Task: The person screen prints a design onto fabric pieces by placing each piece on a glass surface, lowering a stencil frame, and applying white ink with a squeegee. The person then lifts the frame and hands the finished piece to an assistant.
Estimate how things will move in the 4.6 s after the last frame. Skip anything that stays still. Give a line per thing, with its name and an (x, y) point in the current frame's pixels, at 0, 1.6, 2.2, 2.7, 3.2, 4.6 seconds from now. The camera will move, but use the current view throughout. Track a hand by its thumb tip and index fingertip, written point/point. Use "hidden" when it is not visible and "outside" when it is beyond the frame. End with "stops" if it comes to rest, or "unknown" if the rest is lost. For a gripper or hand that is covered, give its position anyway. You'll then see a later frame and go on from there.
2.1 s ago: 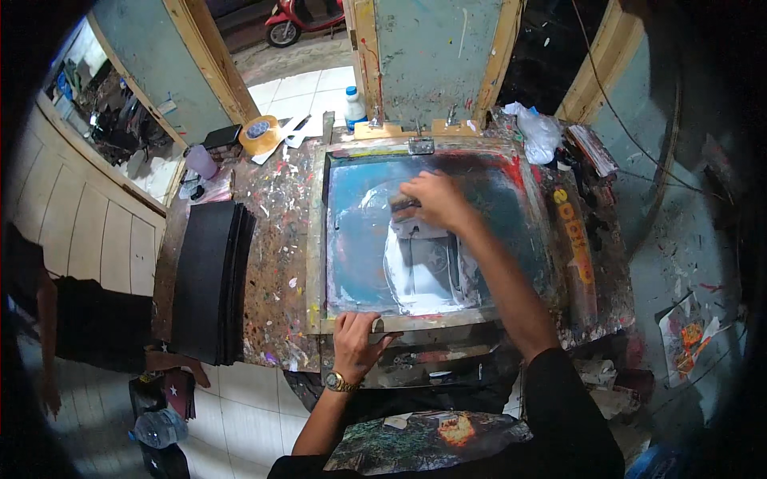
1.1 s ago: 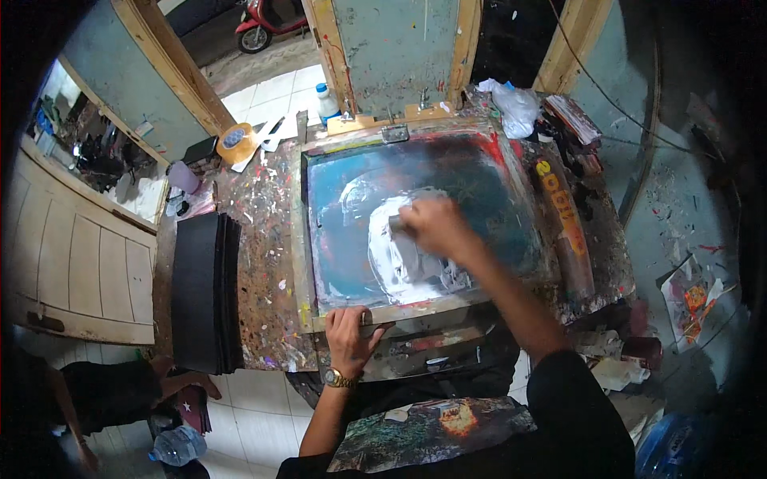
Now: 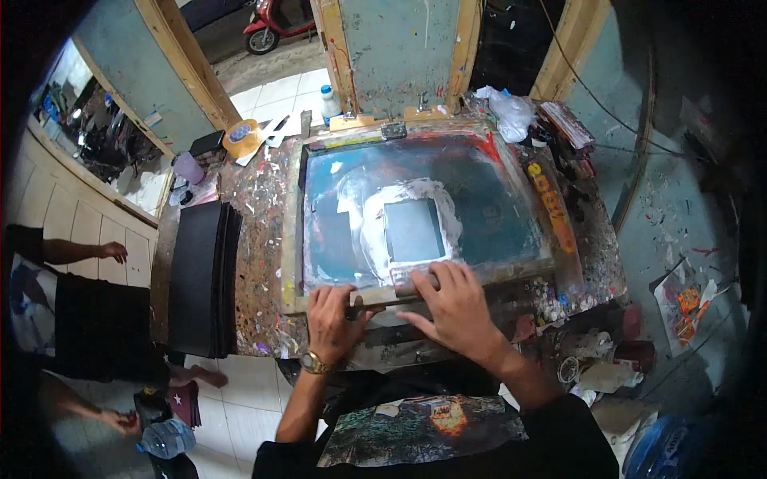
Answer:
wooden screen printing frame: (417, 213) (377, 55) (399, 63) (396, 60) (418, 214) (419, 215)
small squeegee: (411, 280) hidden hidden hidden (413, 260) (413, 284)
left hand: (371, 308)/(351, 288) (345, 256)/(326, 220) (377, 282)/(368, 239) (374, 275)/(367, 233) (368, 314)/(351, 280) (374, 314)/(358, 299)
right hand: (413, 306)/(412, 273) (373, 7)/outside (368, 7)/outside (373, 13)/outside (413, 276)/(413, 242) (415, 296)/(419, 280)

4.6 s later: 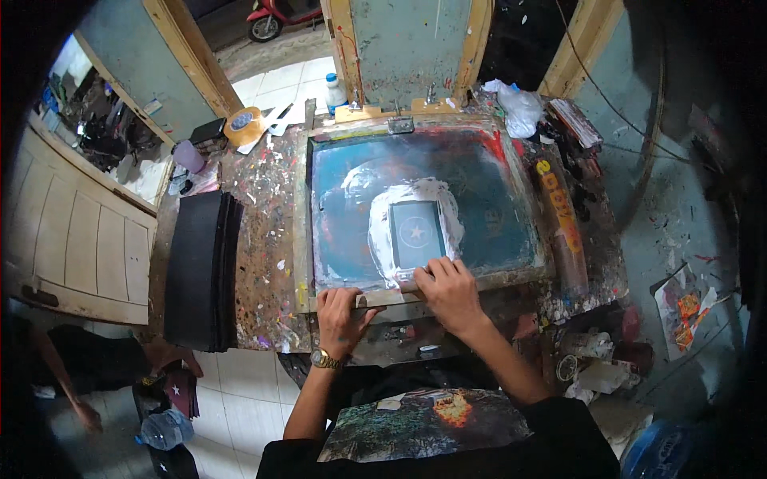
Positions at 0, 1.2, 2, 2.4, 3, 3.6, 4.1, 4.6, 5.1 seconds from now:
wooden screen printing frame: (422, 210) (403, 52) (383, 50) (406, 49) (405, 56) (416, 210) stops
small squeegee: (415, 280) hidden hidden hidden hidden (410, 247) (401, 192) (408, 250) (415, 279)
blue fabric piece: hidden (387, 201) (190, 282) stops
black fabric piece: hidden (435, 237) (435, 237) (409, 207) stops
left hand: (375, 310)/(358, 295) (368, 173)/(362, 161) (225, 246)/(203, 234) (381, 278)/(373, 229) (377, 270)/(368, 223) (373, 312)/(352, 287) (373, 312)/(356, 292) (375, 314)/(357, 301) (373, 306)/(350, 287)
right hand: (417, 293)/(421, 276) (384, 23)/outside (385, 9)/outside (384, 5)/outside (376, 26)/outside (417, 261)/(418, 236) (400, 197)/(407, 178) (406, 256)/(413, 241) (416, 308)/(422, 271)

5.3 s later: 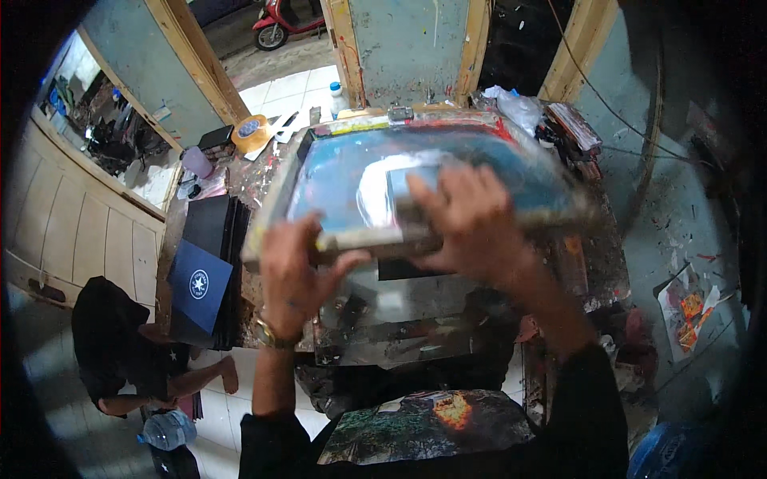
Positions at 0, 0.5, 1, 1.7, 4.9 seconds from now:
wooden screen printing frame: (419, 186) (413, 55) (381, 50) (405, 40) hidden
small squeegee: (415, 213) (420, 71) outside outside hidden
black fabric piece: (413, 267) (419, 209) (403, 197) (233, 201) (223, 218)
left hand: (366, 252)/(329, 215) (406, 184)/(384, 157) (369, 171)/(363, 161) (218, 193)/(198, 190) (384, 272)/(382, 230)
right hand: (425, 247)/(423, 176) (395, 31)/outside (427, 7)/outside outside unknown

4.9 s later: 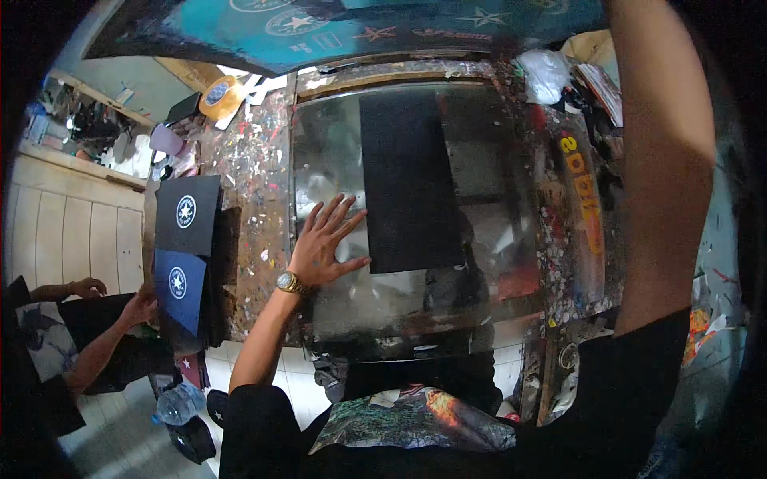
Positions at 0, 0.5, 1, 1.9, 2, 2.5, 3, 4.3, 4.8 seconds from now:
wooden screen printing frame: hidden hidden hidden (411, 73) (396, 159) (425, 191) (423, 189) (423, 188) (418, 192)
small squeegee: hidden hidden hidden (402, 2) (391, 186) (420, 263) (401, 160) (399, 195) (410, 285)
black fabric piece: (410, 183) (411, 182) (408, 207) (400, 270) stops

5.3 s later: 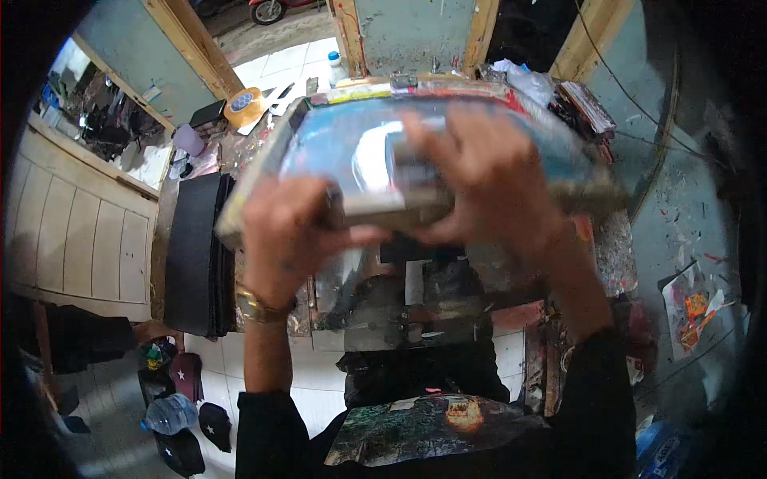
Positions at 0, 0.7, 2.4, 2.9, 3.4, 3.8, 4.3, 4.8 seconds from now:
wooden screen printing frame: (422, 156) (430, 25) (424, 36) (435, 115) (442, 187) stops
small squeegee: (417, 162) hidden hidden (429, 96) (434, 237) (422, 176) (422, 216) (424, 264)
black fabric piece: (419, 251) (418, 188) (218, 254) stops
black fabric piece: hidden hidden (428, 183) (435, 215) hidden hidden hidden hidden
left hand: (382, 230)/(341, 201) (398, 150)/(386, 133) (394, 261)/(386, 205) (404, 264)/(367, 197) (388, 289)/(365, 266) (386, 289)/(365, 270) (385, 294)/(366, 278) (385, 286)/(362, 269)
right hand: (424, 210)/(417, 125) (417, 29)/outside outside (426, 152)/(427, 53) (436, 248)/(437, 223) (416, 180)/(425, 161) (414, 225)/(422, 207) (421, 287)/(430, 260)

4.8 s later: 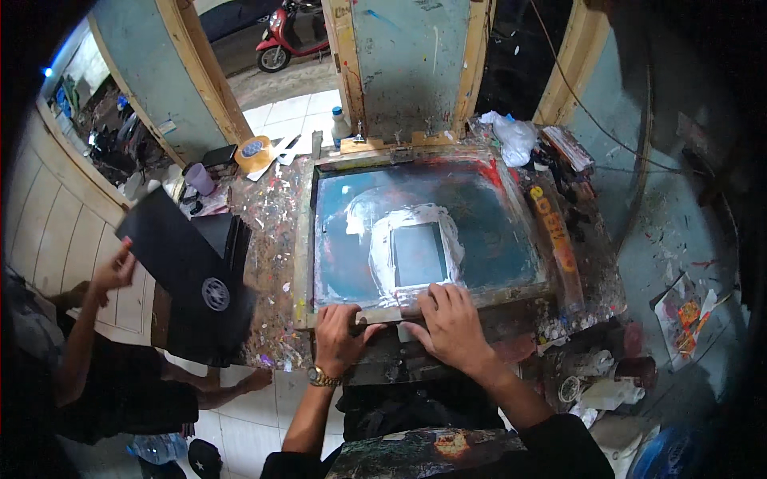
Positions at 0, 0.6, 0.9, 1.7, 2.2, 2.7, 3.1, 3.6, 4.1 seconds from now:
wooden screen printing frame: (425, 234) (405, 92) (393, 79) (380, 79) (390, 76) stops
small squeegee: (417, 302) (401, 29) (393, 8) (409, 5) (417, 1) stops
black fabric piece: hidden (412, 231) (409, 233) (202, 265) (212, 269) stops
black fabric piece: hidden hidden hidden hidden hidden hidden (190, 327) (192, 326) (254, 303)
left hand: (382, 325)/(360, 309) (400, 200)/(383, 180) (399, 203)/(380, 186) (163, 271)/(151, 279) (225, 325)/(180, 306) (225, 326)/(183, 308) (226, 313)/(214, 311) (221, 313)/(218, 315) (292, 338)/(291, 340)
right hand: (415, 323)/(422, 297) (400, 87)/(402, 7) (396, 63)/outside (417, 40)/outside (421, 37)/outside (416, 40)/outside (416, 40)/outside (414, 41)/outside (410, 37)/outside

